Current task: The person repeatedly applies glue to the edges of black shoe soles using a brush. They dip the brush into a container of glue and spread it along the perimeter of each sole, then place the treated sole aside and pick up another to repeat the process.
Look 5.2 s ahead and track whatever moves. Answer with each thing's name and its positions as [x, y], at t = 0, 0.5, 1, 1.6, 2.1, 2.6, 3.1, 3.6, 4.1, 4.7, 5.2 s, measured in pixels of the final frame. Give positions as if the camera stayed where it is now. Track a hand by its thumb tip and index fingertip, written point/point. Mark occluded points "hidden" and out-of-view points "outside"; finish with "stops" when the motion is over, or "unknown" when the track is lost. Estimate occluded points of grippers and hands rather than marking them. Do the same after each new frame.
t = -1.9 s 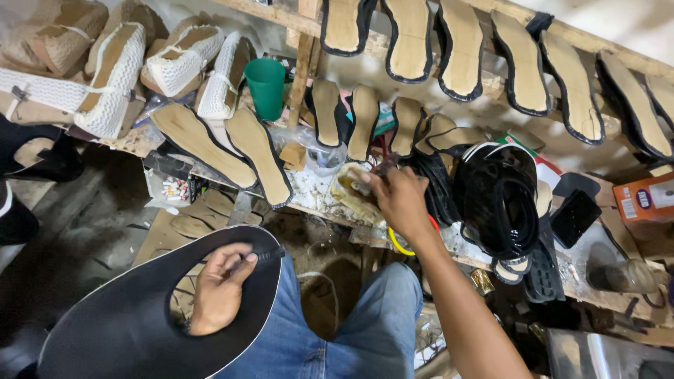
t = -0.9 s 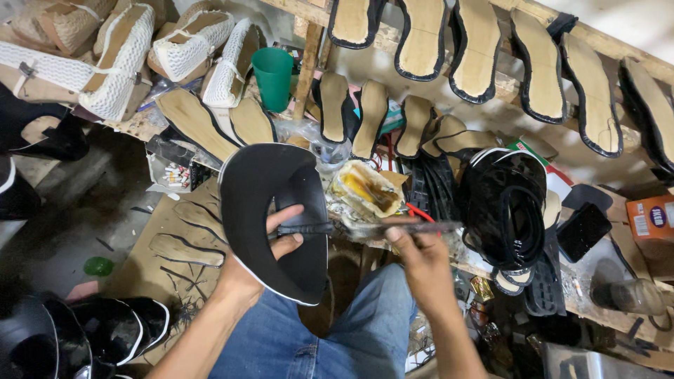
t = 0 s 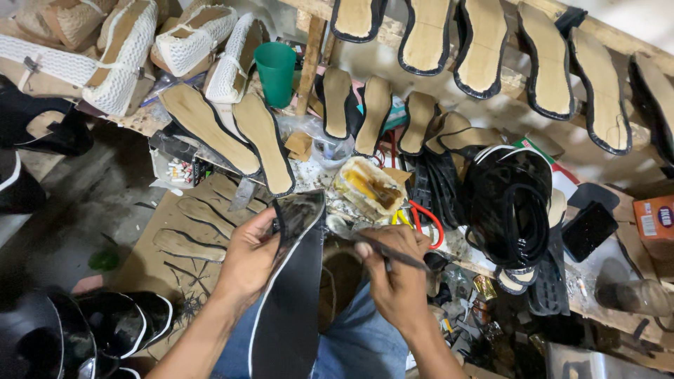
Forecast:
glue brush with dark handle: [381, 246] [366, 242] [383, 175] [387, 207] [381, 219] [379, 216] [376, 173] [396, 193] [369, 209] [367, 208] [367, 163]
black shoe upper with white trim: [290, 284] [273, 290] [300, 269] [298, 266] [283, 272] [276, 270] [268, 272] [291, 266] [290, 263] [290, 234] [267, 235]
left hand: [293, 234]/[299, 213] [291, 230]/[295, 211] [296, 239]/[292, 209] [310, 236]/[305, 224] [308, 236]/[299, 196] [292, 225]/[275, 187] [294, 226]/[290, 194] [304, 234]/[297, 192] [302, 227]/[286, 220] [300, 212]/[289, 220] [290, 233]/[292, 221]
right hand: [357, 247]/[358, 239] [348, 249]/[347, 244] [375, 183]/[384, 186] [373, 211]/[367, 210] [361, 217]/[364, 209] [364, 220]/[362, 229] [372, 179]/[379, 179] [382, 198]/[372, 202] [356, 216]/[355, 215] [332, 234]/[358, 189] [359, 170]/[370, 170]

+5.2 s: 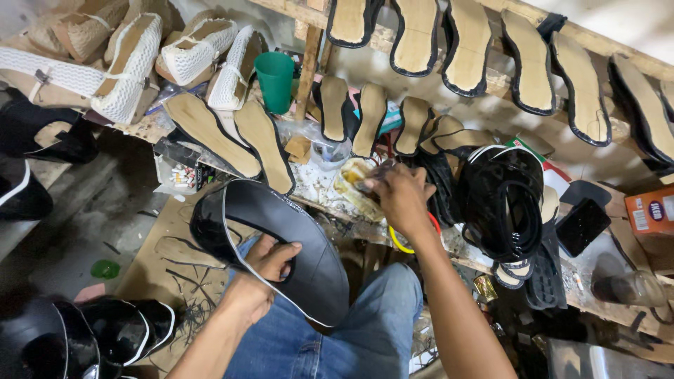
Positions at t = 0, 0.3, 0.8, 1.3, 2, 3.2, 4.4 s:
glue brush with dark handle: [377, 175] [419, 167] [388, 218] [382, 233] [382, 220] [396, 204] [360, 249]
black shoe upper with white trim: [276, 248] [261, 250] [289, 256] [244, 235] [230, 236] [240, 269] [222, 259]
left hand: [300, 247]/[301, 234] [283, 235]/[287, 235] [312, 244]/[319, 242] [268, 215]/[276, 213] [282, 230]/[291, 224] [296, 236]/[287, 255] [253, 216]/[266, 234]
right hand: [369, 182]/[380, 181] [400, 181]/[407, 184] [373, 222]/[366, 210] [372, 244]/[363, 236] [368, 227]/[363, 221] [381, 210]/[375, 198] [356, 253]/[348, 249]

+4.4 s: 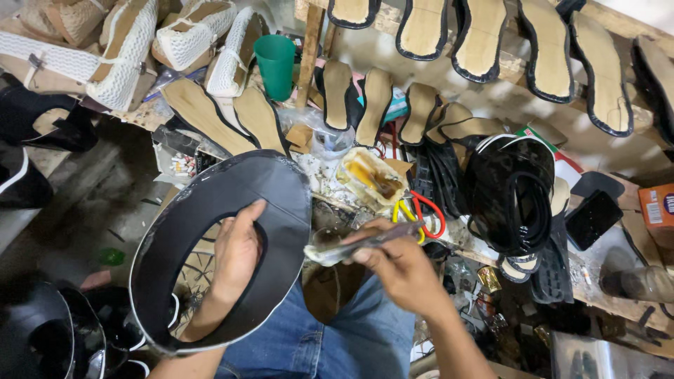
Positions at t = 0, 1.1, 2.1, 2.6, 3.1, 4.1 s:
glue brush with dark handle: [364, 243] [408, 204] [361, 281] [372, 243] [377, 251] hidden
black shoe upper with white trim: [223, 251] [297, 252] [282, 216] [290, 232] [226, 212] hidden
left hand: [255, 207]/[268, 226] [314, 233]/[298, 247] [283, 195]/[283, 178] [286, 205]/[278, 175] [227, 194]/[235, 196] [252, 285]/[279, 272]
right hand: [360, 247]/[352, 242] [391, 211]/[383, 202] [359, 293]/[348, 281] [361, 253]/[357, 236] [361, 264]/[364, 228] outside

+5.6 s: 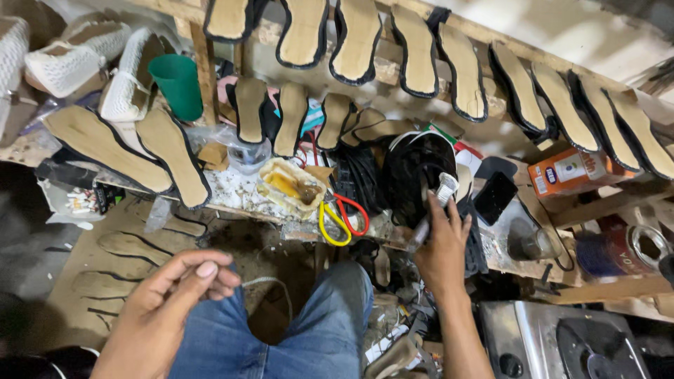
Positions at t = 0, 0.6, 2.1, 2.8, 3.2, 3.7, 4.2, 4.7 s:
glue brush with dark handle: [432, 214] [446, 235] [331, 175] [361, 161] [358, 206] [314, 244] [310, 245] [304, 254]
black shoe upper with white trim: [419, 184] [421, 183] [174, 262] [139, 300] [205, 246] [249, 258] [184, 316] [257, 291]
left hand: [209, 272]/[227, 265] [237, 265]/[255, 256] [219, 288]/[211, 275] [187, 271]/[182, 249] [243, 267]/[236, 228] [243, 272]/[242, 225] [232, 258]/[229, 220] [234, 266]/[236, 230]
right hand: [424, 233]/[430, 196] [429, 229]/[444, 210] [320, 188]/[321, 179] [345, 171]/[352, 175] [345, 214]/[339, 212] [316, 251]/[296, 225] [308, 258]/[299, 245] [312, 261]/[289, 240]

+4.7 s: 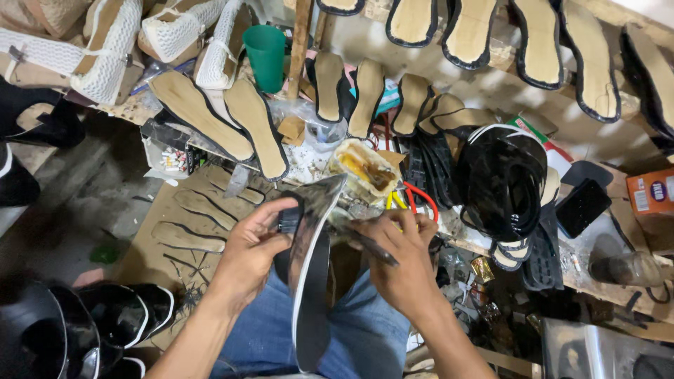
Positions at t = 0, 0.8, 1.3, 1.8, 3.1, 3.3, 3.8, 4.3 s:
glue brush with dark handle: [363, 240] [386, 158] [404, 194] [371, 215] [385, 222] [383, 217] [359, 208] [367, 188]
black shoe upper with white trim: [311, 268] [250, 265] [306, 267] [297, 274] [283, 257] [305, 252] [293, 251] [285, 241]
left hand: [292, 241]/[297, 206] [287, 228]/[264, 188] [305, 228]/[306, 201] [297, 229]/[296, 206] [272, 205]/[255, 180] [295, 214]/[274, 180] [279, 201]/[260, 191] [289, 233]/[283, 226]
right hand: [370, 248]/[351, 225] [379, 172]/[386, 173] [389, 205]/[380, 204] [360, 224]/[353, 211] [367, 228]/[358, 213] [366, 221]/[360, 202] [333, 248]/[360, 183] [367, 206]/[366, 157]

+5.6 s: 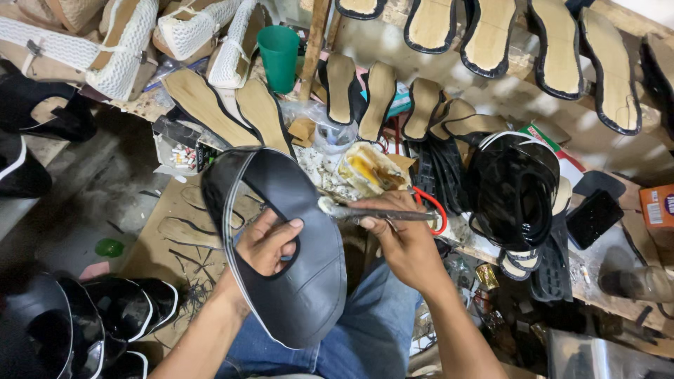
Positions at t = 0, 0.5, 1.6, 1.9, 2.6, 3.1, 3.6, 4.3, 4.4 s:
glue brush with dark handle: [377, 213] [382, 236] [390, 221] [386, 220] [410, 186] [377, 213] [382, 168] [392, 215] [382, 220]
black shoe upper with white trim: [276, 246] [230, 222] [221, 237] [207, 246] [261, 253] [261, 254] [271, 244] [286, 237] [286, 236]
left hand: [299, 224]/[305, 212] [253, 202]/[246, 190] [287, 226]/[298, 227] [271, 215]/[285, 219] [289, 224]/[274, 235] [281, 217]/[270, 230] [297, 231]/[293, 226] [298, 203]/[290, 218] [296, 203]/[286, 222]
right hand: [362, 220]/[355, 207] [377, 239]/[369, 233] [378, 222]/[369, 208] [370, 228]/[362, 219] [388, 193]/[387, 197] [367, 223]/[361, 229] [382, 174]/[384, 171] [374, 223]/[364, 226] [371, 229]/[361, 227]

